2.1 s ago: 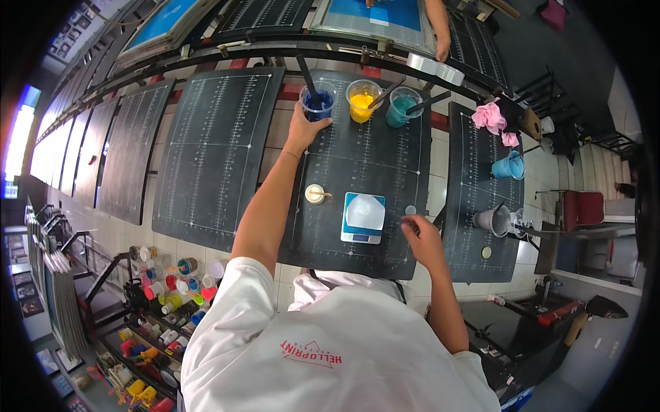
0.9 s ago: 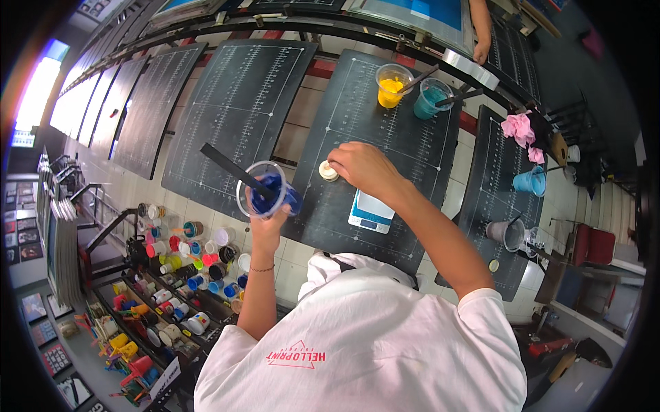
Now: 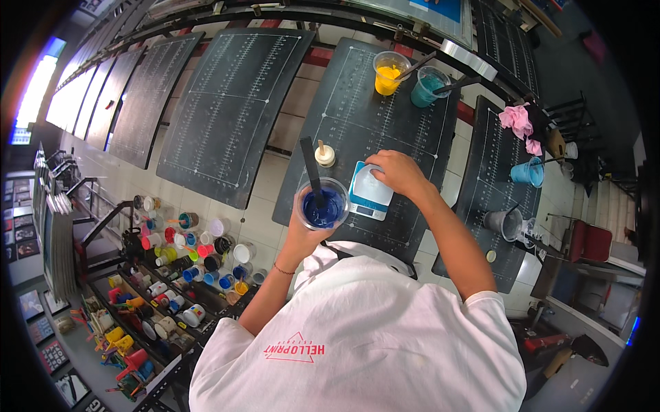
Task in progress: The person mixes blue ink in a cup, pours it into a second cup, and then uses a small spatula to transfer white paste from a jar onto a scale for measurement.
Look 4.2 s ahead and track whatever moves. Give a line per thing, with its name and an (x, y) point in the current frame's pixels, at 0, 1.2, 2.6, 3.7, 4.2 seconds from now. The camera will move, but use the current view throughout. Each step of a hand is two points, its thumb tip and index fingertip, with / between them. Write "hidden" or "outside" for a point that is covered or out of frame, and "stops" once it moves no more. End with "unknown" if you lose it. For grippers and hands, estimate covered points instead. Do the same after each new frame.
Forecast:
clear plastic cup of dark blue ink: (322, 205) (414, 142) (423, 137) (369, 184) (397, 188)
long black mixing spatula: (312, 171) (420, 105) (440, 85) (368, 150) (411, 154)
white plastic weighing sheet: (372, 185) (451, 121) (444, 120) (397, 144) (398, 134)
left hand: (338, 226)/(313, 188) (421, 162)/(403, 125) (432, 156)/(413, 119) (383, 210)/(367, 172) (393, 212)/(392, 167)
right hand: (375, 171)/(369, 163) (468, 104)/(466, 99) (457, 109)/(450, 91) (409, 135)/(411, 130) (408, 147)/(405, 145)

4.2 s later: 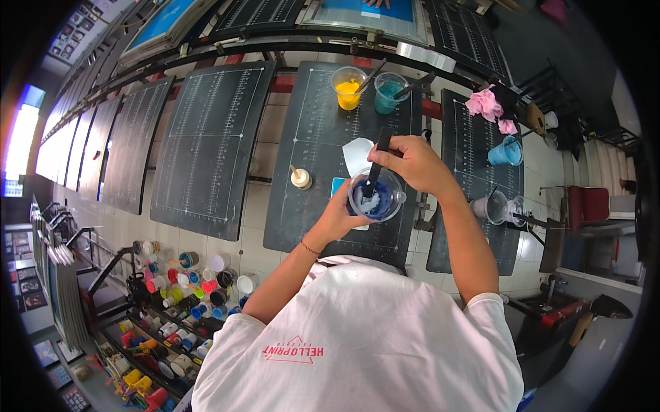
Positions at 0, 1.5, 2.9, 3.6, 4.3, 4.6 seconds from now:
clear plastic cup of dark blue ink: (374, 197) (376, 190) (360, 172) (365, 175) (369, 175) (372, 176)
long black mixing spatula: (377, 163) (404, 180) (387, 173) (376, 194) (392, 184) (405, 181)
left hand: (374, 220)/(366, 178) (349, 163)/(374, 166) (342, 149)/(366, 149) (347, 148)/(369, 149) (350, 147)/(364, 152) (350, 147)/(364, 152)
right hand: (373, 157)/(372, 155) (395, 183)/(396, 169) (377, 174)/(382, 167) (373, 192)/(377, 185) (389, 187)/(392, 182) (397, 186)/(400, 183)

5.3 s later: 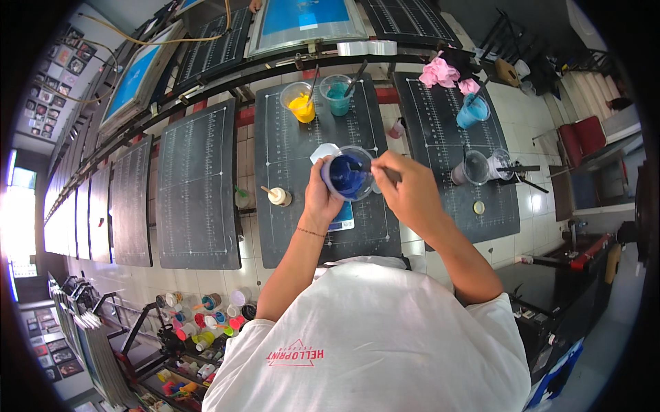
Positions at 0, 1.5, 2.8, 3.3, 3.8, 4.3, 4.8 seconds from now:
clear plastic cup of dark blue ink: (349, 174) (339, 148) (346, 168) (343, 171) (335, 151) (344, 171) (348, 175)
long black mixing spatula: (377, 172) (381, 185) (374, 173) (373, 180) (369, 183) (369, 186) (366, 176)
left hand: (321, 159)/(335, 157) (297, 122)/(313, 118) (311, 144)/(326, 144) (310, 145)/(325, 145) (292, 131)/(308, 126) (321, 153)/(339, 152) (324, 155)/(343, 152)
right hand: (374, 172)/(378, 168) (382, 181)/(378, 183) (373, 171)/(382, 172) (369, 184)/(375, 178) (362, 181)/(368, 184) (363, 179)/(371, 175) (364, 169)/(374, 167)

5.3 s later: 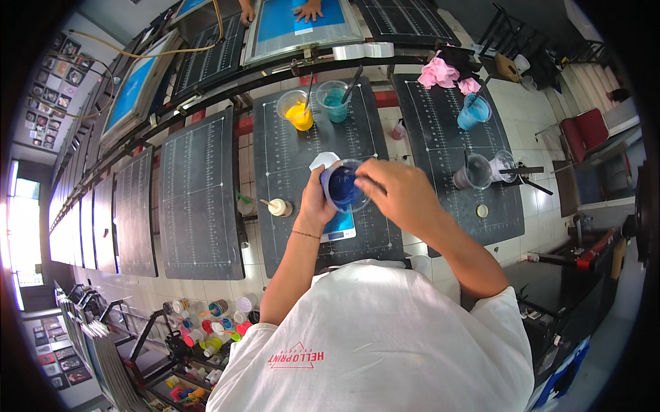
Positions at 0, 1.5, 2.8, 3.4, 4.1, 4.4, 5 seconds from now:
clear plastic cup of dark blue ink: (345, 185) (353, 178) (358, 191) (359, 187) (355, 188) stops
long black mixing spatula: (367, 181) (378, 172) (369, 191) (376, 178) (374, 187) (371, 186) (371, 192)
left hand: (321, 166)/(342, 161) (328, 168)/(345, 163) (342, 177)/(360, 172) (337, 170)/(355, 165) (333, 171)/(351, 166) stops
right hand: (358, 190)/(364, 180) (367, 180)/(377, 180) (361, 183)/(369, 184) (367, 177)/(376, 177) (365, 187)/(377, 186) stops

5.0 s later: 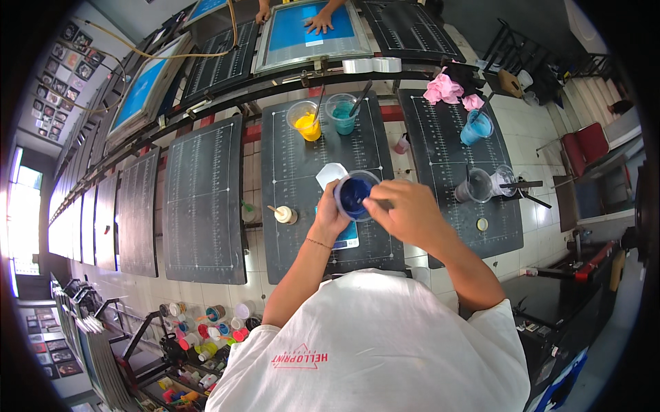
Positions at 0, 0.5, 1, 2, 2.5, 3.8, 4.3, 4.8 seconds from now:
clear plastic cup of dark blue ink: (358, 196) (363, 195) (361, 187) (371, 191) (369, 193) (361, 187) (360, 186) (357, 184)
long black mixing spatula: (376, 202) (379, 194) (383, 183) (385, 190) (381, 196) (387, 188) (382, 196) (384, 188)
right hand: (370, 195)/(381, 194) (376, 192)/(385, 194) (378, 189)/(388, 192) (379, 187)/(391, 193) (382, 187)/(391, 192) (381, 187)/(391, 192) (380, 186)/(392, 193) (384, 178)/(396, 189)

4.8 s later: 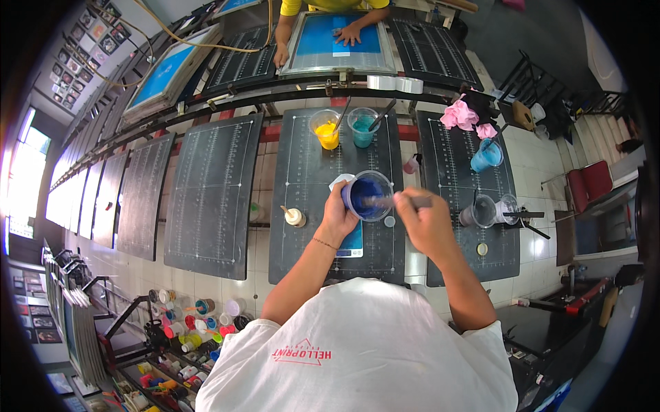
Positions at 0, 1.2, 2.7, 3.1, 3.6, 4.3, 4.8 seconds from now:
clear plastic cup of dark blue ink: (367, 196) (371, 182) (368, 214) (362, 200) (361, 198) (359, 197) (364, 195)
long black mixing spatula: (397, 202) (390, 202) (400, 203) (393, 199) (393, 194) (393, 194) (401, 189)
left hand: (344, 180)/(360, 178) (343, 171)/(366, 170) (353, 186)/(378, 194) (335, 177)/(363, 176) stops
right hand: (399, 193)/(408, 204) (381, 203)/(394, 209) (393, 209)/(409, 206) (387, 204)/(401, 212) (381, 201)/(394, 205) (381, 206)/(391, 208) (390, 188)/(404, 202)

